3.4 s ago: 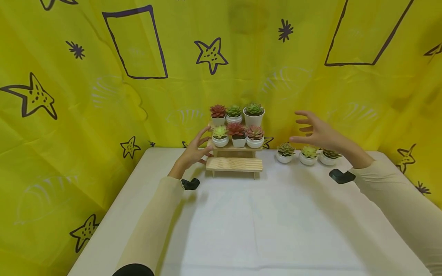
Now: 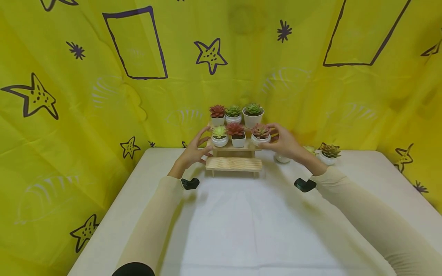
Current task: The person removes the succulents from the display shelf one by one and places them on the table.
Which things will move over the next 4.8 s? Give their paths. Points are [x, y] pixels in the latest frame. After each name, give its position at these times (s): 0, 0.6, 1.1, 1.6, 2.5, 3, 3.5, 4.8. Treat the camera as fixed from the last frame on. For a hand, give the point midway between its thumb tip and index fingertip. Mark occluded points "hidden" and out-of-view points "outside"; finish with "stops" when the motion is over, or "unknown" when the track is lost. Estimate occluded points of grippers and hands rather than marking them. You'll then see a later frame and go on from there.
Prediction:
pink succulent in round white pot: [261, 136] [272, 143] [281, 152] [286, 164] [288, 174] stops
right hand: [266, 137] [276, 146] [286, 155] [289, 167] [291, 175] [292, 175] [292, 175] [290, 141]

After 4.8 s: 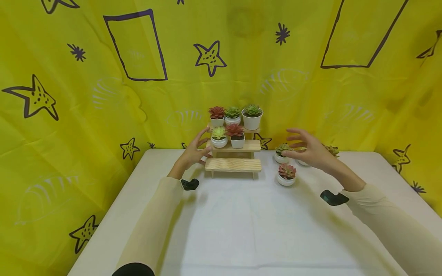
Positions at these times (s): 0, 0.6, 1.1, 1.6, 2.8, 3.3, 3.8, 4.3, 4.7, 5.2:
red succulent in square white pot: [236, 136] [236, 136] [236, 136] [236, 136] [236, 137] [236, 137] [237, 136] [240, 134] [250, 137] [272, 141]
right hand: [289, 142] [266, 139] [250, 136] [246, 137] [242, 138] [242, 138] [243, 137] [246, 136] [256, 138] [279, 144]

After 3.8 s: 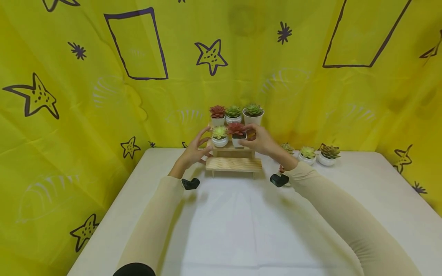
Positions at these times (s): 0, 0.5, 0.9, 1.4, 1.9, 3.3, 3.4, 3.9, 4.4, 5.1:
red succulent in square white pot: [238, 136] [241, 134] [251, 136] [273, 141] [296, 150] [312, 169] stops
right hand: [244, 136] [247, 136] [257, 138] [280, 144] [303, 153] [318, 170] [318, 171] stops

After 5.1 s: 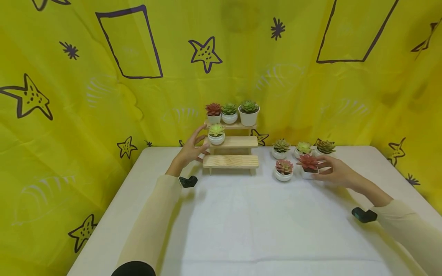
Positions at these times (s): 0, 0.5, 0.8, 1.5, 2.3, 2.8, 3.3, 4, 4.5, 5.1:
right hand: [316, 168] [320, 155] [311, 143] [277, 132] [237, 131] [224, 133] stops

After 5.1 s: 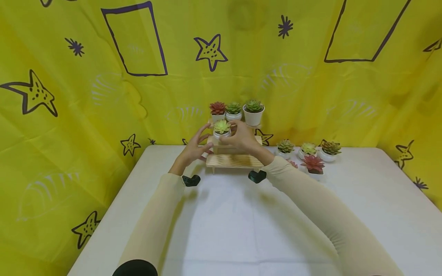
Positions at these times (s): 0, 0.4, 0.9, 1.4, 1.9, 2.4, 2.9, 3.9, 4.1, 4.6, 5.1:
light green succulent in round white pot: [222, 130] [227, 130] [247, 131] [273, 133] [309, 136] [334, 145] [338, 151] [336, 165] stops
right hand: [227, 132] [232, 132] [252, 132] [279, 133] [315, 136] [341, 145] [345, 151] [343, 166] [344, 167] stops

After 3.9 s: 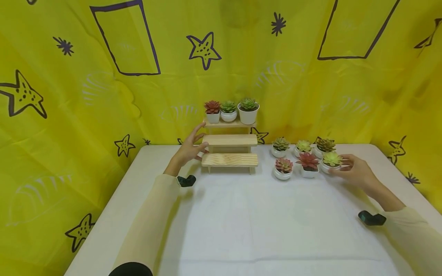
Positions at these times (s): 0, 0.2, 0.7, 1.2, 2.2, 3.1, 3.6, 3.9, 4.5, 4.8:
right hand: [337, 163] [339, 165] [340, 166] [341, 165] [338, 140] [323, 114] [299, 108] [285, 104] [263, 104] [257, 106]

